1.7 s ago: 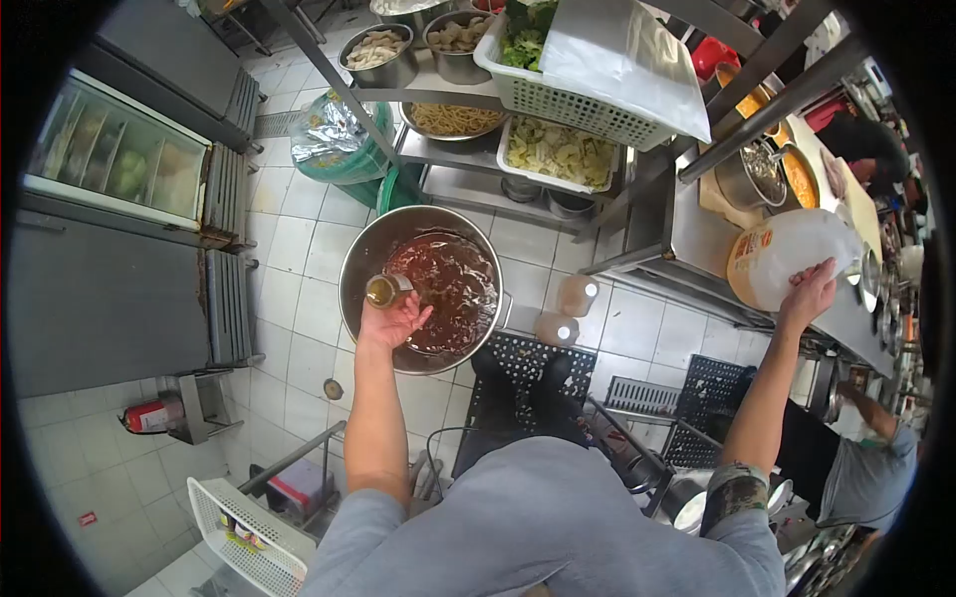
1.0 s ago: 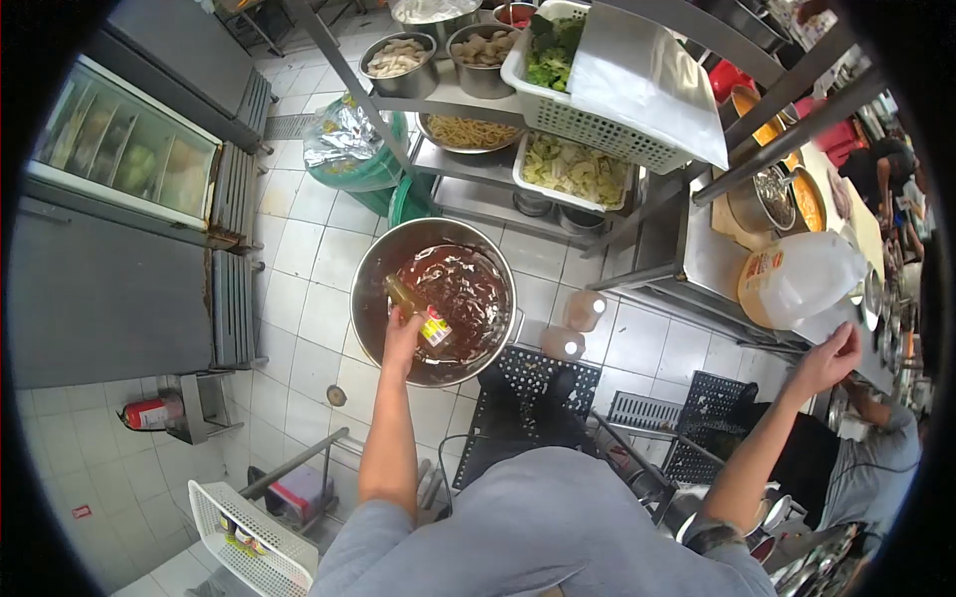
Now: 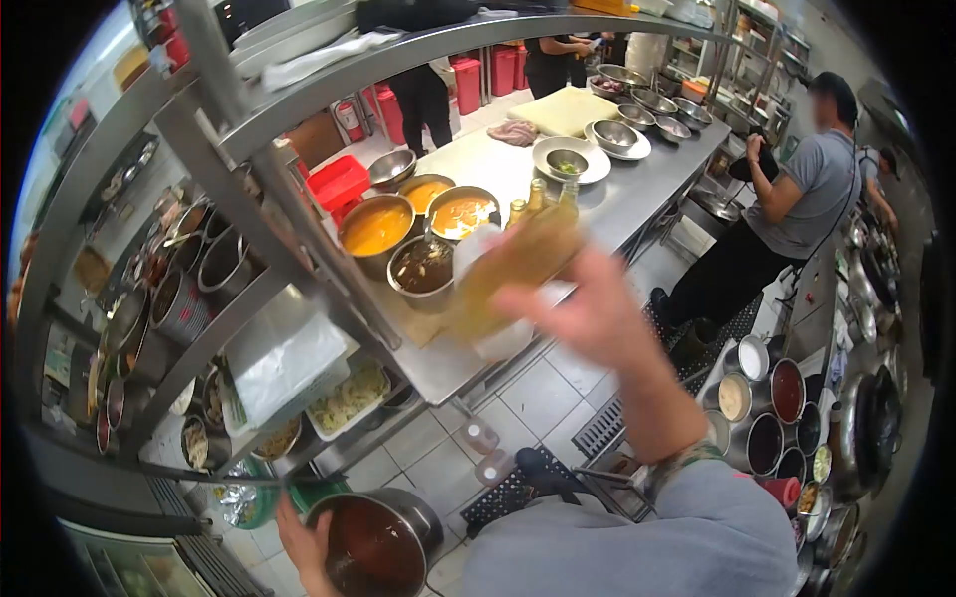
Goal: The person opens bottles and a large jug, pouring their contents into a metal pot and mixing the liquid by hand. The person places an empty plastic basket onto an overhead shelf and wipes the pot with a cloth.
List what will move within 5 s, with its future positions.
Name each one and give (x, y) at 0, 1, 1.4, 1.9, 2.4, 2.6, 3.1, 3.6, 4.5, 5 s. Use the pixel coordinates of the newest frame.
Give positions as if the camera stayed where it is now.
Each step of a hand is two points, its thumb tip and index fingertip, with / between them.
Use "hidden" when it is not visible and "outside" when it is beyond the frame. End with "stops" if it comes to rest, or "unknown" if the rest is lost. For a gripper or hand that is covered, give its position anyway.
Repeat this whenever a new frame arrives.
glass sauce bottle: (515, 269) (561, 198) hidden hidden hidden hidden hidden hidden hidden hidden
glass sauce bottle: hidden hidden outside outside hidden hidden outside (334, 588) (339, 569) (355, 563)
lime green bottle cap: hidden hidden hidden hidden hidden hidden hidden (297, 596) (293, 566) (322, 553)
left hand: (329, 521)/(284, 496) (286, 596)/(257, 596) unknown
right hand: (504, 299)/(501, 244) (572, 202)/(565, 195) unknown

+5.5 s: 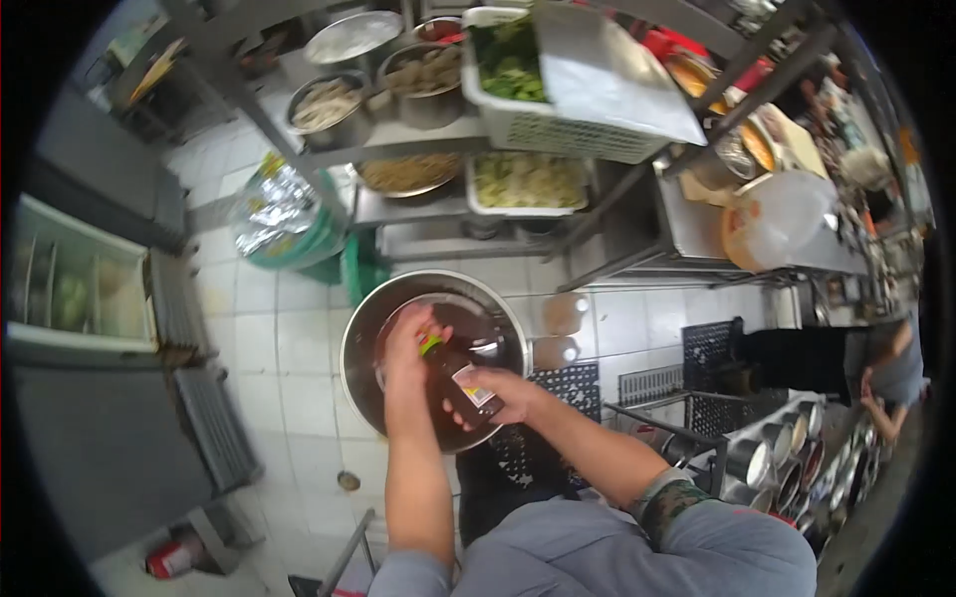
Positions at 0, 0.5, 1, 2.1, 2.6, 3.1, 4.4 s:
large translucent plastic jug: (777, 221) (777, 221) (777, 221) (777, 221) (777, 221) (777, 221) (587, 386)
glass sauce bottle: (462, 381) (444, 387) (459, 394) (452, 373) (455, 392) (438, 415) (449, 375)
lime green bottle cap: (429, 343) (386, 326) (286, 249) (272, 252) stops
left hand: (424, 309)/(422, 311) (381, 298)/(380, 304) (266, 244)/(275, 241) (419, 384)/(425, 385) (453, 384)/(466, 385) (430, 399)/(441, 400) (454, 383)/(431, 364)
right hand: (460, 378)/(444, 387) (449, 415)/(469, 379) (451, 408)/(463, 402) (444, 373)/(458, 355) (462, 425)/(464, 370) (657, 345)/(660, 311) (542, 398)/(555, 381)

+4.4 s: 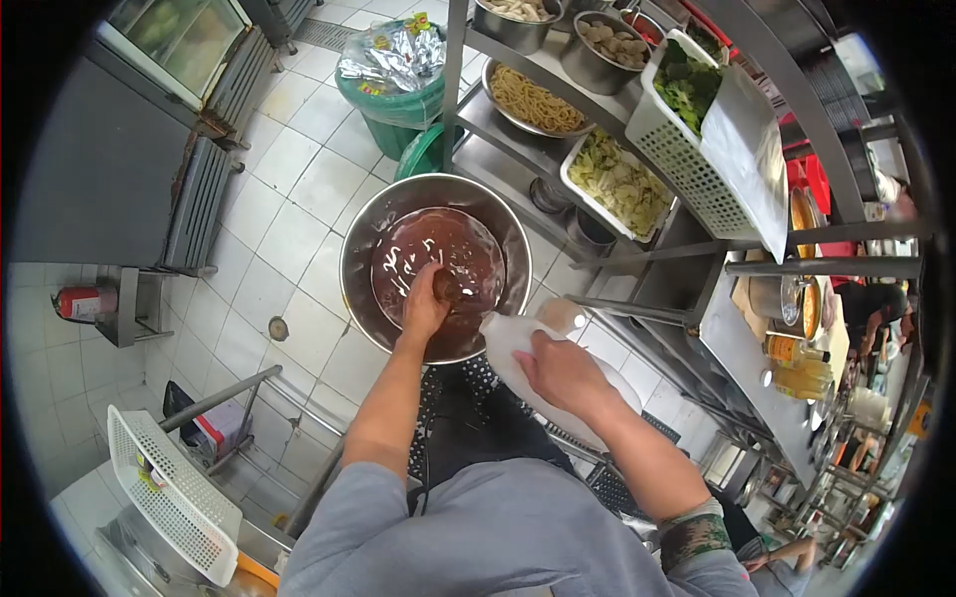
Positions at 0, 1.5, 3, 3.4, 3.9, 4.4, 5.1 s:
large translucent plastic jug: (560, 376) (558, 365) (557, 379) (553, 377) (559, 375) (551, 354) (781, 440)
glass sauce bottle: (445, 288) (431, 279) (435, 304) (435, 307) (437, 305) (420, 293) (391, 288)
left hand: (445, 297)/(439, 266) (419, 257)/(431, 267) (430, 317)/(431, 286) (426, 313)/(425, 280) (427, 314)/(426, 281) (409, 271)/(419, 277) (378, 264)/(410, 278)
right hand: (524, 354)/(542, 349) (547, 343)/(565, 343) (504, 357)/(526, 355) (491, 358)/(514, 358) (495, 354)/(518, 355) (565, 346)/(576, 343) (813, 461)/(802, 459)

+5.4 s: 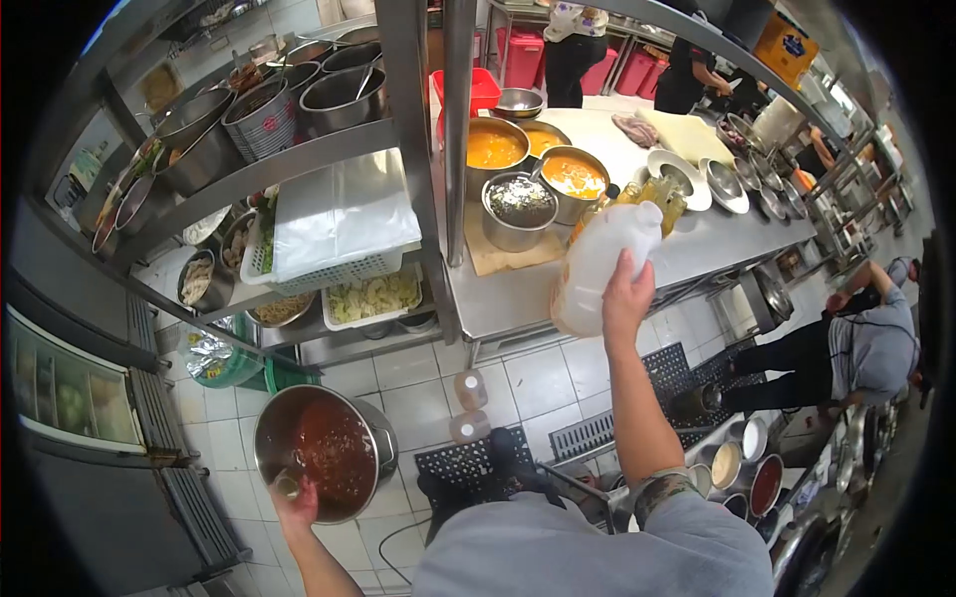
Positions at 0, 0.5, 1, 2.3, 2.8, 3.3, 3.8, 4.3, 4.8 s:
large translucent plastic jug: (603, 270) (586, 249) stops
glass sauce bottle: (290, 487) (300, 498) (306, 489) (680, 217) hidden hidden hidden hidden hidden
left hand: (267, 477)/(289, 473) (280, 488)/(298, 484) (306, 490)/(301, 483) (251, 439)/(221, 409) unknown
right hand: (625, 251)/(619, 259) (606, 244)/(622, 241) (345, 451)/(344, 440) (669, 232)/(683, 215) unknown

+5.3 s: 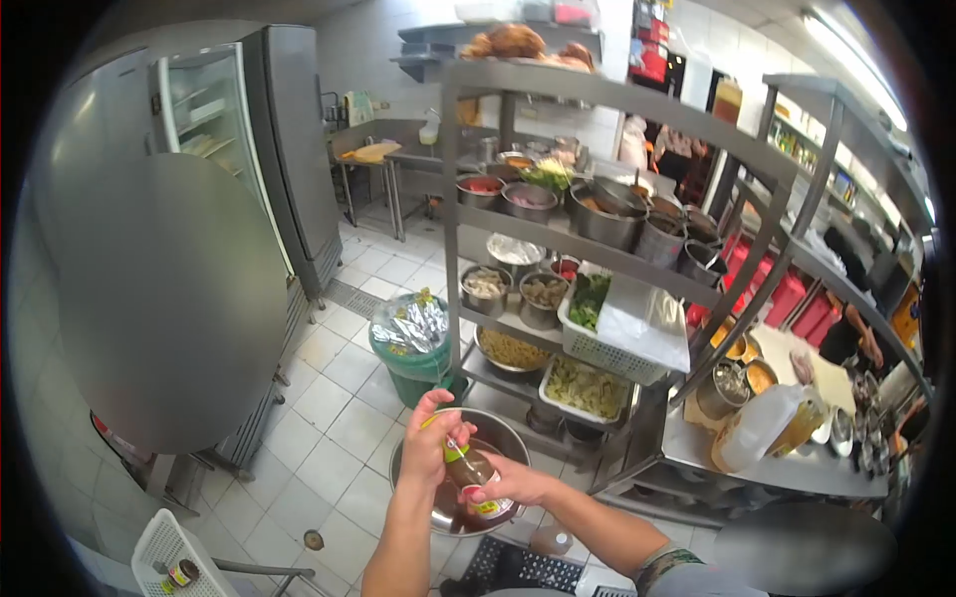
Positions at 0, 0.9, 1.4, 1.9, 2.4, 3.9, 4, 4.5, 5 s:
glass sauce bottle: (475, 476) (490, 449) (501, 445) (483, 442) (496, 454) (455, 487) (454, 466) (460, 471) (461, 482)
lime green bottle cap: (435, 427) (482, 420) (483, 388) (486, 414) (491, 422) (398, 341) (404, 334) hidden hidden
left hand: (455, 412)/(450, 394) (487, 395)/(478, 395) (473, 384)/(479, 371) (484, 401)/(476, 400) (491, 402)/(487, 404) (392, 343)/(394, 354) (390, 352)/(391, 361) (401, 410)/(405, 414) (463, 469)/(471, 482)
right hand: (471, 499)/(453, 472) (480, 456)/(487, 434) (507, 436)/(481, 450) (480, 455)/(501, 438) (493, 452)/(495, 455) (447, 485)/(469, 488) (448, 464)/(469, 470) (454, 467)/(465, 477) (450, 490)/(457, 485)

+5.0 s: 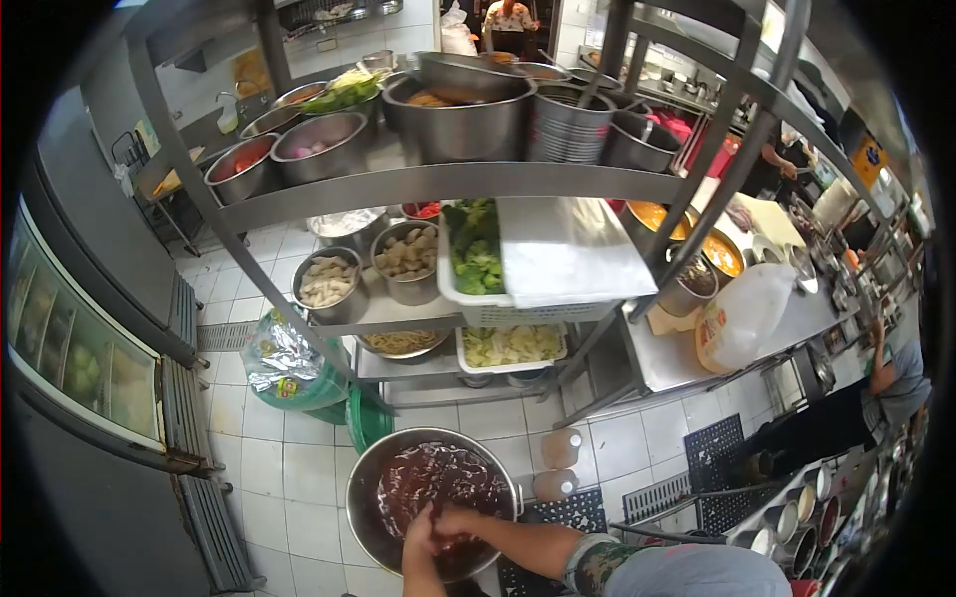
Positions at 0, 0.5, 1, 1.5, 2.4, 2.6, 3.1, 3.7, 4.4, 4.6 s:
large translucent plastic jug: (744, 318) (744, 318) (746, 325) (642, 484) (562, 517) (564, 515) (561, 513) (553, 516) (561, 505) (555, 503)
glass sauce bottle: (438, 515) (432, 533) (451, 552) (447, 527) (458, 525) (458, 522) (459, 521) (414, 511) (427, 522) (429, 524)
left hand: (430, 503)/(447, 509) (413, 515)/(422, 513) (439, 535)/(444, 530) (457, 535)/(435, 518) (448, 536)/(432, 516) (448, 535)/(433, 515) (450, 532)/(436, 512) (432, 515)/(418, 508) (408, 518)/(432, 514) (406, 519)/(432, 513)
right hand: (433, 530)/(435, 514) (654, 417)/(656, 402) (773, 307)/(773, 307) (635, 488)/(640, 461) (503, 541)/(516, 523) (503, 538)/(516, 521) (498, 538)/(512, 521) (506, 524)/(520, 508) (520, 511)/(535, 494) (514, 509)/(529, 491)

